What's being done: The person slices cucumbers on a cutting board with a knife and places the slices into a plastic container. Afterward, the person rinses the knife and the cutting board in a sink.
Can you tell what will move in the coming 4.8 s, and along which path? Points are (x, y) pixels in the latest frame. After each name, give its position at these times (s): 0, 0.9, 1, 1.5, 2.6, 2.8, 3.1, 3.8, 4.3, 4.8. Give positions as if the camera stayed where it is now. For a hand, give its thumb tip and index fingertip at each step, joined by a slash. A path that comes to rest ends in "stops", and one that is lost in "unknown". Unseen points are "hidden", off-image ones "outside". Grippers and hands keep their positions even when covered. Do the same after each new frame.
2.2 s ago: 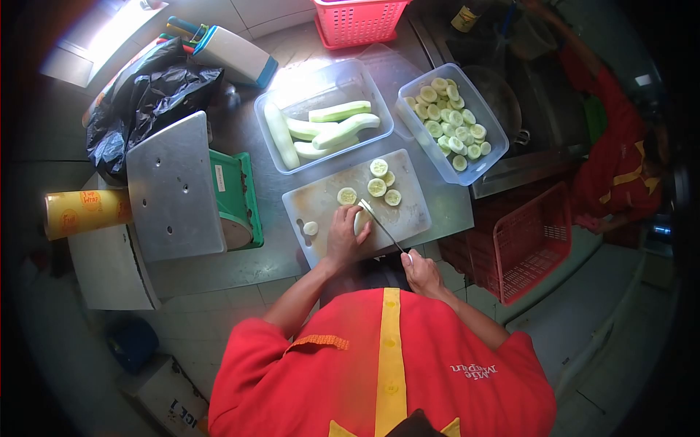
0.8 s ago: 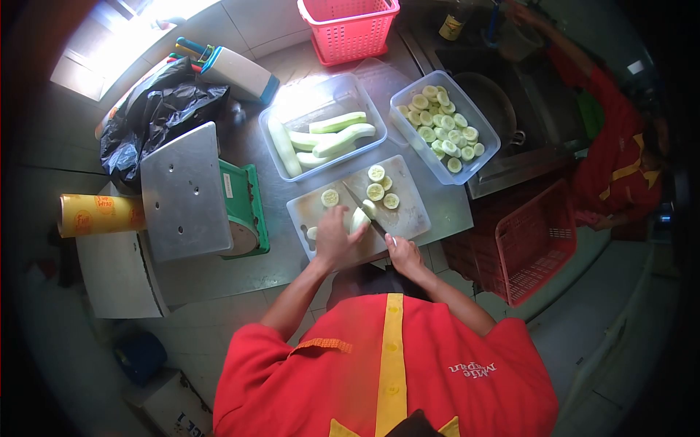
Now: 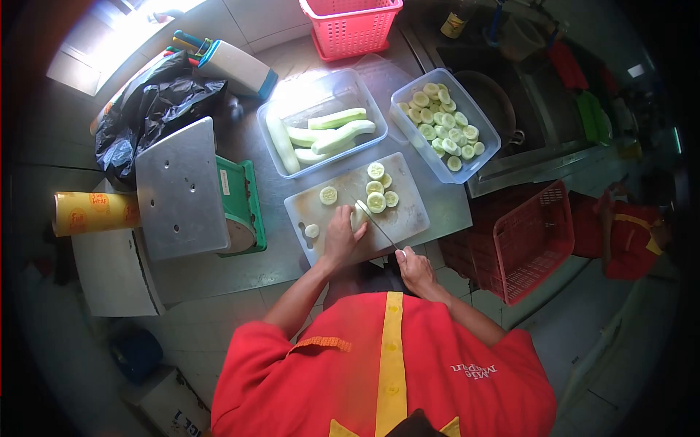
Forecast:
white-handled kitchen knife: (388, 239) (388, 241) (388, 241) (373, 218) (379, 227) (386, 243) (387, 245) (372, 221) (379, 234) (382, 242)
right hand: (398, 248)/(404, 255) (399, 251)/(406, 259) (397, 250)/(405, 260) (388, 233)/(394, 247) (392, 240)/(398, 249) (397, 251)/(405, 260) (397, 253)/(406, 261) (387, 236)/(391, 254) (393, 248)/(401, 258) (390, 251)/(399, 259)

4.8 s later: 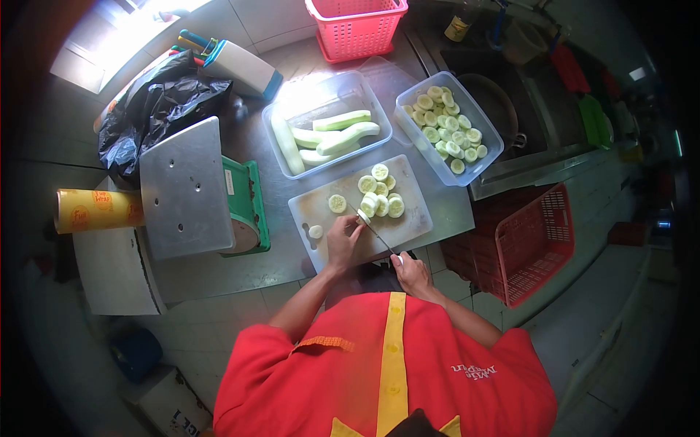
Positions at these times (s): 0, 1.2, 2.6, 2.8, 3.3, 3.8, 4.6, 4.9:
white-handled kitchen knife: (385, 244) (386, 203) (527, 59) (523, 19) (490, 17) (458, 105) (500, 95) (533, 46)
left hand: (362, 223)/(355, 215) (353, 216)/(347, 206) (413, 149)/(407, 143) (381, 167)/(375, 164) (338, 231)/(336, 231) (350, 219)/(346, 218) (343, 234)/(341, 233) (347, 220)/(345, 219)
right hand: (394, 253)/(402, 261) (409, 222)/(413, 242) (527, 75)/(526, 79) (517, 22)/(519, 27) (497, 9)/(504, 17) (472, 88)/(469, 91) (518, 104)/(518, 100) (546, 64)/(543, 63)

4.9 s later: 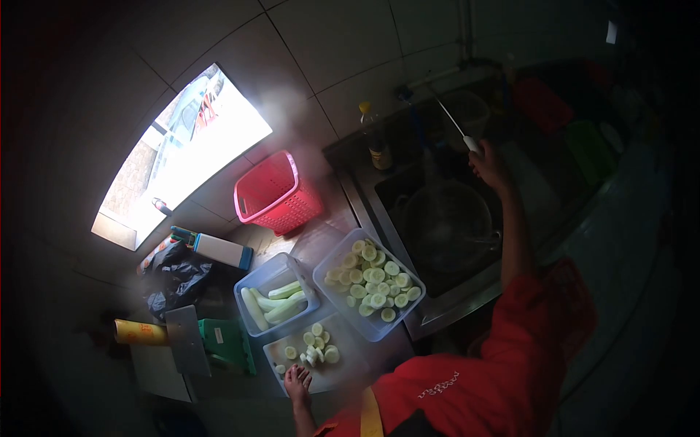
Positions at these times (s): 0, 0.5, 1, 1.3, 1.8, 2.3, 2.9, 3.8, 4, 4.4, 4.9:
white-handled kitchen knife: (460, 130) (418, 87) (416, 92) (282, 210) (200, 242) (181, 230) (181, 245) stops
pile of cucumber slices: (318, 346) (318, 346) (318, 346) (318, 346) (318, 346) (318, 346) (316, 348) (308, 348) (305, 349) (310, 343) (349, 304)
round cucumber slice: (290, 352) (290, 352) (290, 352) (290, 352) (290, 352) (290, 352) (290, 352) (289, 353) (290, 347) (291, 335) (292, 314)
left hand: (292, 365)/(295, 363) (289, 383)/(293, 382) (289, 372)/(294, 371) (281, 360)/(285, 358) (261, 374)/(265, 370) (243, 382)/(246, 379) (285, 371)/(276, 359) (300, 362)/(285, 342) (303, 359)/(289, 340) (301, 351)/(294, 343) (301, 315)/(298, 302)
right hand: (467, 156)/(469, 152) (403, 97)/(414, 99) (403, 112)/(412, 108) (293, 217)/(290, 205) (186, 250)/(190, 242) (163, 236)/(163, 227) (302, 355)/(291, 330) (308, 359)/(291, 337) (305, 357)/(292, 340) (307, 353)/(298, 342) (326, 303)/(334, 293)

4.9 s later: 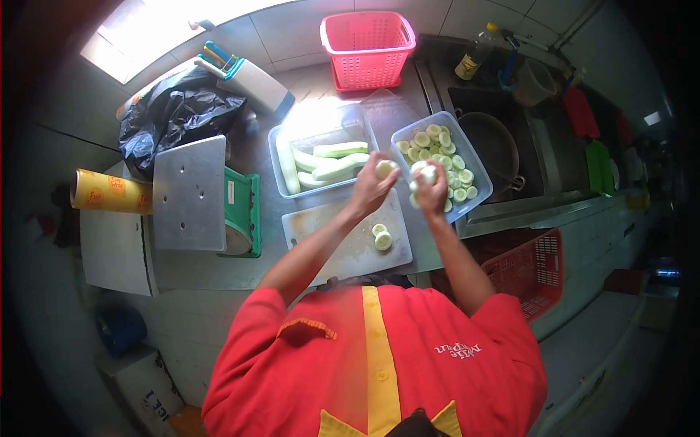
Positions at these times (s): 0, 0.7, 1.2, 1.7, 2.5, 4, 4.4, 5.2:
white cutting board: (347, 238) (347, 238) (347, 238) (347, 238) (347, 238) (346, 239) (347, 240) (294, 290)
plastic container of cucumber slices: (443, 164) (441, 167) (435, 205) (431, 212) (435, 219) stops
translucent plastic lid: (387, 119) (387, 119) (387, 119) (387, 119) (396, 131) (333, 165) (309, 157) (307, 160)
left hand: (401, 172)/(390, 158) (386, 245)/(382, 227) (395, 204)/(381, 189) (374, 184)/(364, 176) (279, 176)/(274, 175) (296, 250)/(282, 242) (293, 250)/(285, 248) (237, 325)/(239, 322)
right hand: (415, 169)/(425, 161) (418, 204)/(424, 198) (414, 245)/(418, 242) (449, 155)/(454, 151) (418, 134)/(428, 131) (353, 120)/(351, 121) (313, 121)/(314, 107) (403, 217)/(406, 187)

